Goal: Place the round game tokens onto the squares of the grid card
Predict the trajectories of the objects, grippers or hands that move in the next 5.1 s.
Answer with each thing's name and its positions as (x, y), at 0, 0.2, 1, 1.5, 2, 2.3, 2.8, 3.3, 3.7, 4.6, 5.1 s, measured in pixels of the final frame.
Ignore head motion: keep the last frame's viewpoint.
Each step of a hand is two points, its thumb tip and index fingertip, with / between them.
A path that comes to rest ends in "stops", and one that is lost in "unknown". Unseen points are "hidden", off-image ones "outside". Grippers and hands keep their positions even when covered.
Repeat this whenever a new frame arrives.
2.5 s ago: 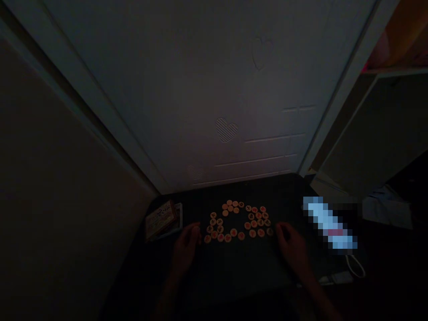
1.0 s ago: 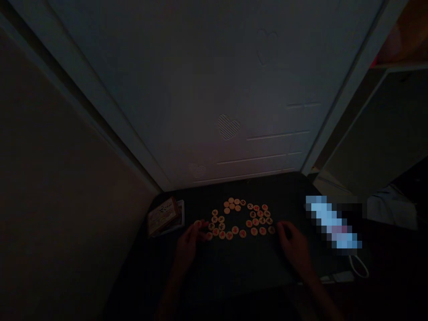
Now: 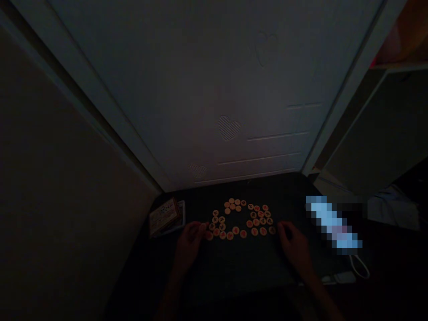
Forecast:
round wooden token with red marking: (238, 209) (238, 209) (238, 209) (238, 209) (238, 209) (238, 209) (238, 209) (237, 207) (241, 213) (282, 214) (286, 212)
right hand: (280, 227)/(277, 226) (280, 226)/(277, 226) (280, 226)/(277, 226) (280, 226)/(277, 225) (280, 226)/(277, 225) (280, 226)/(277, 226) (264, 220)/(262, 216) (236, 214)/(234, 209) (244, 216)/(239, 210) (287, 212)/(277, 211) (287, 211)/(284, 208)

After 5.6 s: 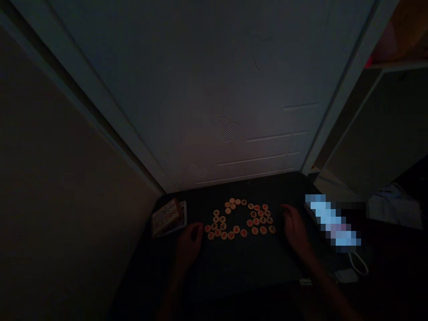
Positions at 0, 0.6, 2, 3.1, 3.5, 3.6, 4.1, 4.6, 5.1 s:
right hand: (287, 215)/(283, 206) (284, 212)/(280, 209) (284, 212)/(277, 214) (285, 212)/(283, 209) (282, 214)/(280, 211) (283, 213)/(280, 211) (285, 212)/(281, 208) stops

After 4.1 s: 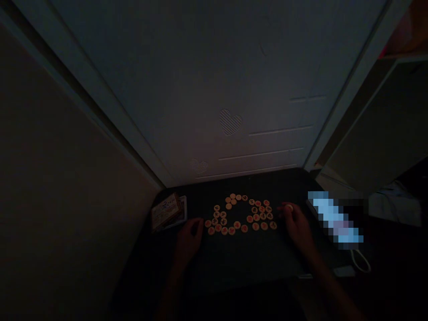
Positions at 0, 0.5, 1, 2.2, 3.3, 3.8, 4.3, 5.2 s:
round wooden token with red marking: (289, 208) (286, 209) (287, 208) (284, 209) (277, 212) (277, 214) stops
left hand: (203, 223)/(203, 221) (203, 223)/(202, 221) (203, 223)/(203, 221) (204, 223)/(203, 222) (203, 223)/(203, 222) (203, 223)/(203, 222) (200, 222)/(200, 221) (231, 207)/(229, 204)
right hand: (287, 208)/(282, 204) (284, 210)/(281, 205) (287, 209)/(283, 204) (286, 209)/(282, 203) (278, 212)/(276, 209) (277, 212)/(276, 213) (284, 210)/(281, 210) (286, 208)/(281, 213)

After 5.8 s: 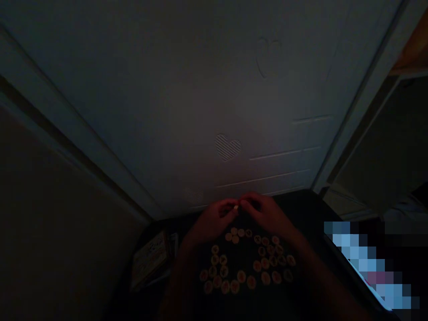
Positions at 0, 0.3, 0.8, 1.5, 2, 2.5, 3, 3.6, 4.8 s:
round wooden token with red marking: (235, 207) (233, 199) (236, 201) (236, 204) (235, 204) (237, 230) (256, 301) (229, 314) (218, 297)
left hand: (239, 211)/(242, 208) (235, 199)/(239, 198) (236, 198)/(239, 199) (237, 203)/(239, 204) (237, 202)/(238, 204) (240, 228)/(241, 233) (255, 297)/(256, 296) (231, 313)/(229, 307) (217, 312)/(219, 308)
right hand: (242, 204)/(238, 205) (236, 200)/(236, 195) (239, 202)/(237, 201) (239, 204)/(234, 202) (238, 203)/(234, 202) (240, 228)/(236, 227) (275, 302)/(270, 292) (267, 311)/(262, 309) (265, 310)/(261, 308)

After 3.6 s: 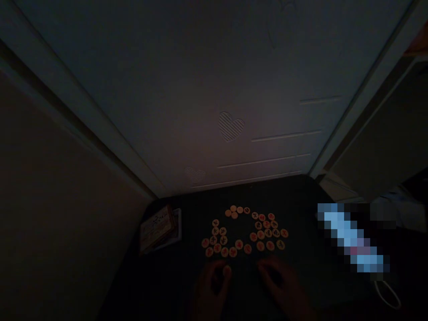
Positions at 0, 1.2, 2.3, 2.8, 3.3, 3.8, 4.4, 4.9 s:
round wooden token with red marking: (227, 271) (219, 259) stops
round wooden token with dark marking: (240, 210) (240, 210) (240, 211) (254, 268) (250, 262) (244, 267) (245, 265) (246, 264)
left hand: (229, 270)/(227, 266) (217, 269)/(218, 267) (212, 270)/(215, 267) (225, 274)/(226, 270) (246, 272)/(245, 263) (246, 271)/(248, 268) (244, 271)/(247, 263) (246, 273)/(246, 262)
right hand: (260, 269)/(256, 268) (259, 268)/(255, 267) (243, 220)/(239, 218) (256, 273)/(250, 263) (252, 268)/(246, 262) (251, 276)/(245, 265) (246, 272)/(244, 261) (252, 269)/(245, 260)

